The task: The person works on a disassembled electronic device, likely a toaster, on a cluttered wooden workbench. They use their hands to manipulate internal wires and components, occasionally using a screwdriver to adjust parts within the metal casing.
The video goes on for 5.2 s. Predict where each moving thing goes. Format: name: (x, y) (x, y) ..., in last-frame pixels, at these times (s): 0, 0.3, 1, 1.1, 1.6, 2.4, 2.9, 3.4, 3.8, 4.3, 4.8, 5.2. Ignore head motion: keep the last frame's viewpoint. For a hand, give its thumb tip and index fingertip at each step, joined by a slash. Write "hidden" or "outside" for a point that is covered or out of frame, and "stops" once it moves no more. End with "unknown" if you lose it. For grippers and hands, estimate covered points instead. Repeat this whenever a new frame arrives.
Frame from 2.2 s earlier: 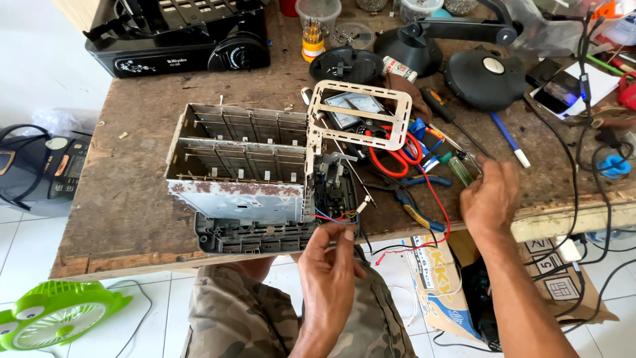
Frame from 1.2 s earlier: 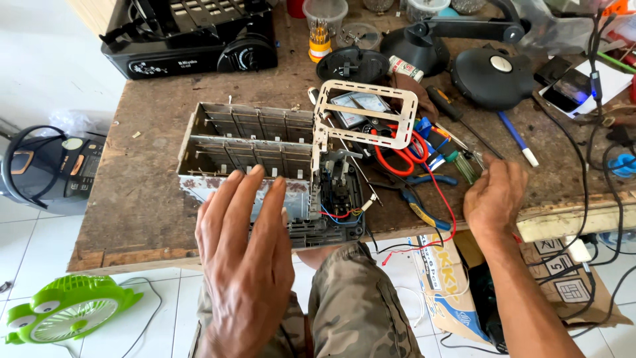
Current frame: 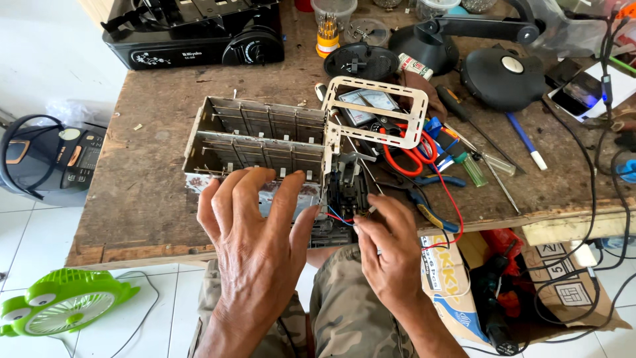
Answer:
disassembled toaster: (270, 171) (272, 173) (270, 171) (269, 172) (270, 180) (268, 182) (269, 183) (268, 183) (271, 183) (272, 178) (273, 179) (269, 152)
left hand: (315, 212)/(299, 183) (317, 214)/(301, 193) (336, 244)/(341, 230) (338, 249)/(341, 220) (347, 240)/(343, 236) (347, 236)/(341, 236) (348, 236)/(342, 232) (349, 237)/(343, 236) (350, 237)/(343, 238) (322, 264)/(316, 247) (269, 263)/(283, 257) (258, 242)/(274, 234)
right hand: (359, 229)/(357, 224) (359, 234)/(359, 229) (361, 227)/(360, 215) (364, 226)/(359, 218) (362, 227)/(358, 226) (364, 225)/(359, 230) (363, 224)/(360, 227) (365, 226)/(360, 228) (367, 228)/(362, 231) (361, 227)/(357, 217) (359, 221)/(357, 219) (359, 193)/(359, 195)

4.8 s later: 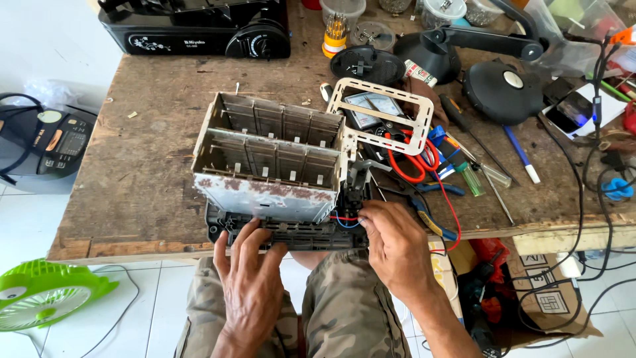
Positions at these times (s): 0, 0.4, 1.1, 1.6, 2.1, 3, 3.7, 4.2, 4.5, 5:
disassembled toaster: (280, 175) (279, 147) (279, 137) (279, 137) (279, 144) (276, 161) (276, 161) (268, 162) (268, 162) (279, 153)
left hand: (270, 261)/(285, 256) (262, 239)/(280, 232) (266, 220)/(279, 218) (266, 221)/(278, 219) (267, 231)/(279, 230) (263, 257)/(279, 255) (269, 224)/(272, 205) (296, 176)/(318, 144) (294, 178)/(322, 145) (305, 189)/(323, 155)
right hand: (367, 223)/(363, 221) (368, 194)/(367, 197) (366, 179)/(369, 184) (366, 179)/(367, 186) (369, 189)/(365, 192) (356, 226)/(356, 219) (343, 219)/(347, 203) (342, 194)/(357, 159) (332, 202)/(357, 146) (344, 213)/(348, 197)

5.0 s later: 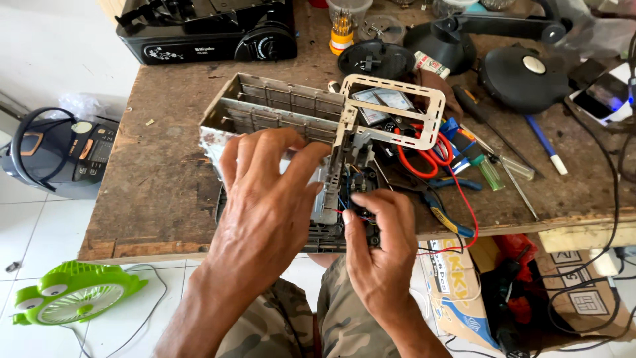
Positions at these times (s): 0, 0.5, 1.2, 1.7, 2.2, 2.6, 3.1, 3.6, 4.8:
disassembled toaster: (286, 157) (302, 158) stops
left hand: (312, 192)/(327, 158) (318, 199)/(327, 174) (319, 202)/(327, 177) (319, 204)/(326, 179) (319, 202)/(327, 179) (318, 203)/(331, 181) (299, 232)/(332, 181) (303, 197)/(332, 178) (310, 194)/(330, 186)
right hand: (351, 215)/(356, 199) (347, 217)/(344, 212) (347, 216)/(342, 209) (343, 215)/(340, 209) (343, 215)/(339, 209) (336, 215)/(337, 221) (364, 208)/(362, 190) (348, 190)/(347, 173) (335, 207)/(350, 180)

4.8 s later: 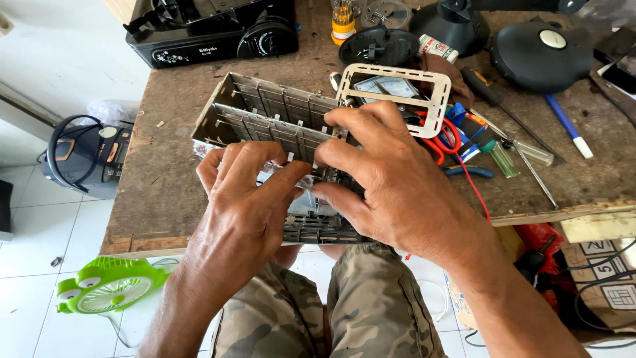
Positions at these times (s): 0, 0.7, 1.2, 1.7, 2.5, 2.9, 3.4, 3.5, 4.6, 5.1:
thin metal screwdriver: (533, 174) (533, 174) (533, 174) (533, 174) (533, 174) (523, 153) (363, 223) (345, 227) (331, 214) (331, 209)
left hand: (289, 187)/(310, 177) (318, 197)/(309, 184) (319, 205)/(301, 186) (321, 193)/(305, 177) (322, 191)/(307, 171) (320, 192)/(307, 170) (321, 189)/(307, 168) (319, 189)/(305, 168) (314, 194)/(299, 178) (311, 193)/(308, 174)
right hand: (316, 198)/(328, 170) (327, 186)/(331, 167) (325, 181)/(328, 160) (340, 226)/(347, 218) (445, 204)/(441, 195) (529, 180)/(531, 156) (365, 249)/(359, 243) (346, 243)/(342, 236) (329, 221)/(326, 234) (328, 224)/(328, 233)

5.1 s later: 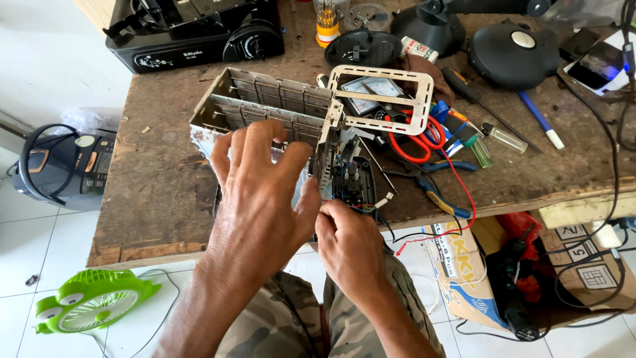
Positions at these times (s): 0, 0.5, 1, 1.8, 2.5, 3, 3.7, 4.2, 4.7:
thin metal screwdriver: (326, 205) (326, 200) (327, 195) (325, 207) (386, 221) (382, 230) (382, 231) (380, 226) (368, 218)
left hand: (309, 188)/(306, 170) (301, 193)/(298, 179) (312, 189)/(302, 178) (310, 188)/(313, 159) (309, 182)/(312, 161) (312, 181)/(314, 160) (310, 181)/(313, 160) (308, 182)/(313, 146) (310, 181)/(290, 151)
right hand: (324, 220)/(324, 229) (321, 221)/(321, 233) (330, 207)/(329, 205) (327, 211)/(322, 207) (370, 218)/(369, 214) (366, 226)/(363, 221) (364, 228)/(364, 225) (365, 227)/(367, 217) (347, 209)/(353, 181)

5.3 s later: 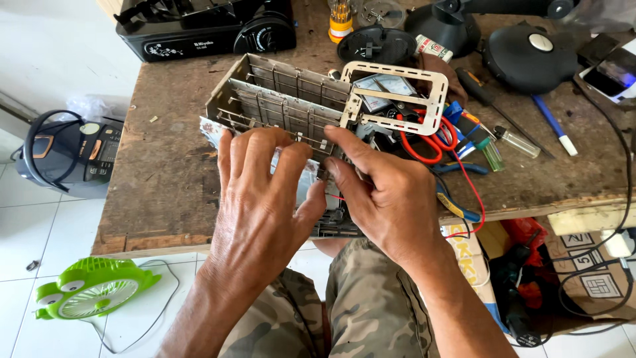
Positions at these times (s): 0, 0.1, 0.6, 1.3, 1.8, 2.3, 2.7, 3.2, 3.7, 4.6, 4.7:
left hand: (317, 192)/(307, 163) (316, 193)/(305, 163) (313, 193)/(301, 170) (310, 192)/(300, 173) (308, 189)/(304, 160) (313, 194)/(304, 165) (318, 182)/(310, 149) (316, 172)/(313, 141) (251, 239)/(212, 197) (285, 324)/(262, 288) (284, 323)/(258, 287)
right hand: (334, 168)/(332, 135) (334, 167)/(331, 134) (334, 165)/(329, 134) (331, 167)/(330, 136) (332, 169)/(331, 137) (351, 163)/(336, 134) (351, 164)/(337, 133) (345, 167)/(333, 132) (456, 174)/(445, 151) (372, 297)/(370, 285) (372, 296)/(369, 284)

